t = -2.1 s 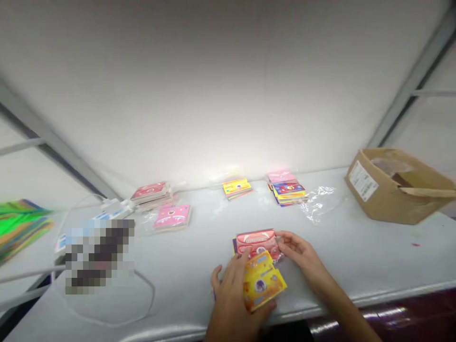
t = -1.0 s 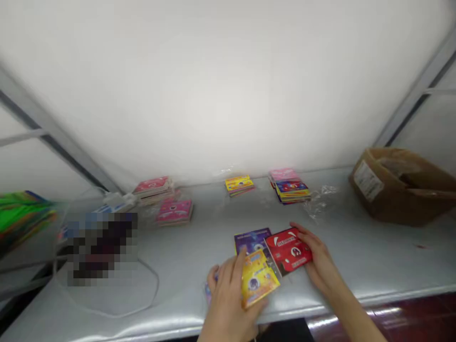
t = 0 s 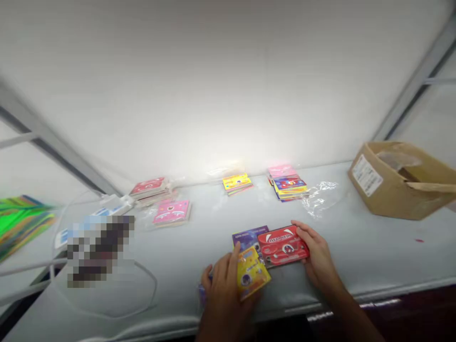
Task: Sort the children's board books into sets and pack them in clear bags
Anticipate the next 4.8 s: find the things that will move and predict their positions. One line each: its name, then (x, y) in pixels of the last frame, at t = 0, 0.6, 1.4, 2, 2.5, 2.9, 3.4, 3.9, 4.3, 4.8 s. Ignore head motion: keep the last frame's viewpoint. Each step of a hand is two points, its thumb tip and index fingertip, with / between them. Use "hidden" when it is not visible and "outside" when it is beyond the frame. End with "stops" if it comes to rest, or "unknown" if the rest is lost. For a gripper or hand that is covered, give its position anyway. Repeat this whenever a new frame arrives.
clear bag of board books: (242, 276) (239, 275) (258, 292) (254, 290) (247, 290) (245, 288) (245, 289) (245, 290) (236, 283) (239, 282)
red board book: (283, 246) (268, 256) (268, 289) (260, 293) (249, 292) (247, 291) (246, 291) (245, 292) (235, 286) (240, 282)
purple board book: (249, 237) (249, 237) (249, 237) (249, 237) (249, 237) (251, 244) (257, 243) (275, 232) (273, 248) (269, 256)
left hand: (247, 290)/(240, 248) (246, 284)/(238, 244) (274, 312)/(265, 255) (274, 305)/(261, 251) (260, 301)/(249, 250) (257, 303)/(243, 251) (256, 300)/(247, 249) (256, 310)/(242, 252) (238, 293)/(230, 249) (246, 293)/(235, 248)
right hand: (295, 229)/(292, 222) (280, 240)/(274, 230) (273, 257)/(263, 261) (274, 260)/(259, 254) (283, 235)/(276, 232) (278, 239)/(271, 237) (282, 241)/(282, 225) (293, 230)/(292, 231) (289, 234)/(289, 240) (282, 241)/(275, 246)

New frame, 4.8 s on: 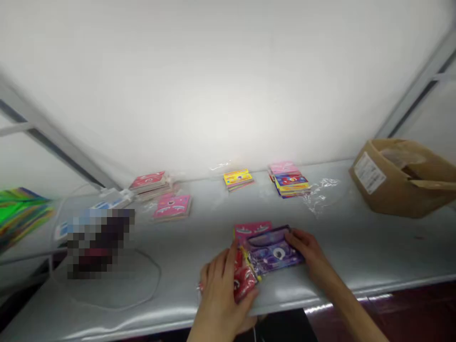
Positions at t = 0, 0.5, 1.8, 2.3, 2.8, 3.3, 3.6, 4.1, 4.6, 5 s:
clear bag of board books: (240, 276) (243, 272) (260, 274) (262, 277) (260, 280) (257, 282) (256, 279) (257, 285) (259, 285) (233, 281)
purple board book: (274, 250) (273, 259) (263, 276) (268, 280) (260, 281) (256, 284) (254, 280) (254, 287) (257, 289) (232, 282)
pink board book: (252, 232) (252, 232) (252, 232) (252, 232) (252, 232) (252, 232) (252, 232) (252, 237) (268, 227) (273, 253)
left hand: (246, 286)/(236, 243) (250, 288)/(240, 240) (269, 286)/(267, 242) (273, 286)/(271, 241) (270, 299)/(263, 242) (268, 298)/(261, 243) (266, 292)/(257, 241) (270, 305)/(263, 246) (273, 314)/(266, 250) (241, 290)/(237, 240)
right hand: (284, 236)/(276, 241) (280, 243)/(269, 249) (271, 255)/(268, 252) (272, 258)/(268, 265) (283, 230)/(277, 234) (275, 237)/(269, 237) (276, 236)/(271, 237) (276, 234)/(273, 229) (288, 227)/(292, 213) (290, 232)/(295, 215)

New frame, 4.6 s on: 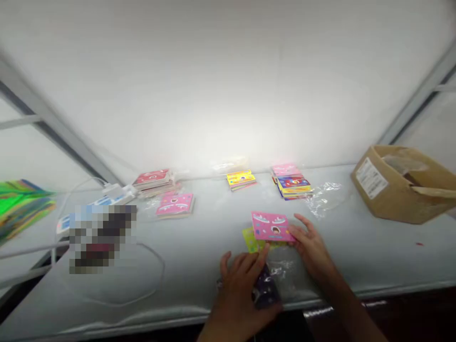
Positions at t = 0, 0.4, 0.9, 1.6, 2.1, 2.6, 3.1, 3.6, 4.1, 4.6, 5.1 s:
clear bag of board books: (262, 284) (236, 279) (229, 281) (247, 273) (245, 276) (250, 272) (251, 270) (255, 281) (257, 283) (257, 278) (242, 259)
purple board book: (262, 287) (236, 280) (229, 281) (238, 291) (242, 283) hidden hidden hidden hidden hidden hidden
pink board book: (273, 227) (278, 253) (270, 249) (260, 264) (266, 257) (253, 270) (249, 271) (252, 280) (253, 282) (252, 278) (240, 261)
lime green board book: (254, 240) (254, 240) (254, 240) (254, 240) (254, 240) (254, 240) (261, 234) (257, 238) (261, 237) (293, 225) (279, 238)
left hand: (276, 313)/(270, 250) (244, 289)/(241, 239) (222, 303)/(217, 251) (248, 293)/(236, 244) (253, 293)/(239, 243) (254, 293)/(241, 244) (252, 291)/(239, 242) (260, 292)/(251, 247) (262, 291)/(253, 249) (258, 312)/(249, 254) (243, 274)/(226, 239)
right hand: (291, 228)/(295, 215) (293, 233)/(298, 217) (285, 232)/(286, 223) (273, 246)/(269, 242) (282, 235)/(278, 231) (277, 246)/(266, 240) (290, 231)/(283, 228) (283, 230)/(278, 227) (282, 236)/(281, 220) (309, 227)/(310, 223) (300, 230)/(296, 228)

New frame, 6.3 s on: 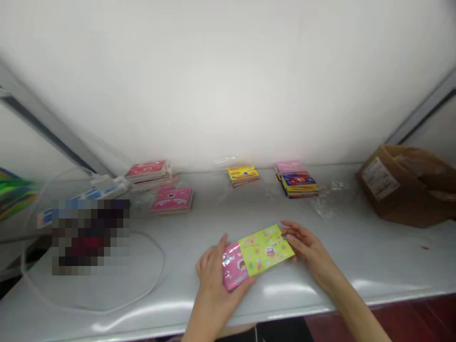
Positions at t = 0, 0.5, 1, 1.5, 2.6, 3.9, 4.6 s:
clear bag of board books: (240, 261) (251, 264) (250, 264) (242, 261) (242, 276) (243, 267) (246, 268)
lime green board book: (266, 250) (249, 264) (248, 264) (239, 263) (242, 276) (243, 267) (246, 268)
left hand: (245, 275)/(226, 238) (250, 283)/(230, 240) (255, 287)/(238, 241) (244, 282)/(224, 244) (258, 297)/(241, 248) (249, 287)/(217, 246) (247, 290)/(225, 246)
right hand: (287, 236)/(279, 224) (279, 248)/(268, 240) (275, 254)/(263, 247) (295, 231)/(287, 228) (240, 265)/(235, 246) (264, 239)/(255, 225) (254, 252)/(253, 227)

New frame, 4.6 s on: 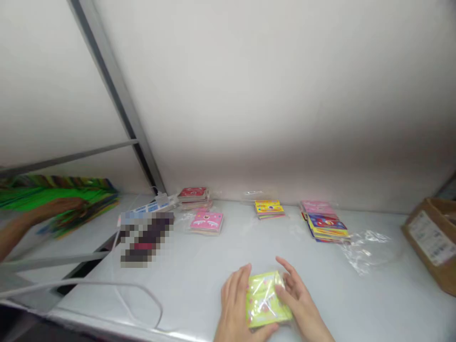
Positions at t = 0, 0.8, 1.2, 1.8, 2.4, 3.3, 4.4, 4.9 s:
clear bag of board books: (268, 298) (272, 281) (269, 276) (264, 278) (262, 280) (244, 255) (191, 212) (196, 209)
lime green board book: (268, 298) (272, 281) (269, 275) (264, 277) (262, 279) (243, 253) (191, 210) (196, 207)
left hand: (267, 325)/(250, 270) (258, 299)/(244, 271) unknown
right hand: (277, 282)/(277, 258) (293, 270)/(293, 256) (292, 270)/(292, 254) (286, 274)/(287, 255) (284, 275)/(285, 255) (292, 265)/(284, 256) (289, 265)/(280, 258) (288, 266)/(279, 260)

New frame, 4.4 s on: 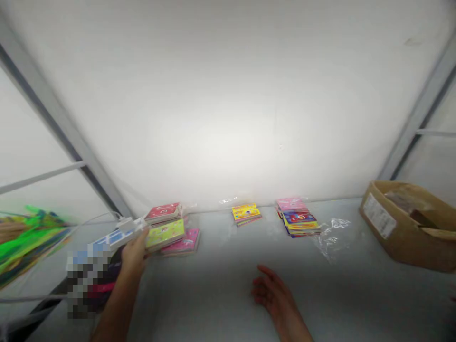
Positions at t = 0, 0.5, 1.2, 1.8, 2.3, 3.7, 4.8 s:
empty clear plastic bag: (234, 200) (234, 200) (234, 200) (234, 200) (224, 204) hidden (199, 232)
left hand: (145, 227)/(143, 228) (178, 228)/(151, 224) (221, 232)/(222, 227) (217, 232)/(213, 226) (222, 231)/(219, 226) unknown
right hand: (266, 275)/(260, 269) (265, 277)/(259, 271) (255, 227)/(254, 223) (250, 197)/(251, 194) (246, 199)/(247, 196) (236, 200)/(233, 207) (252, 203)/(253, 194)

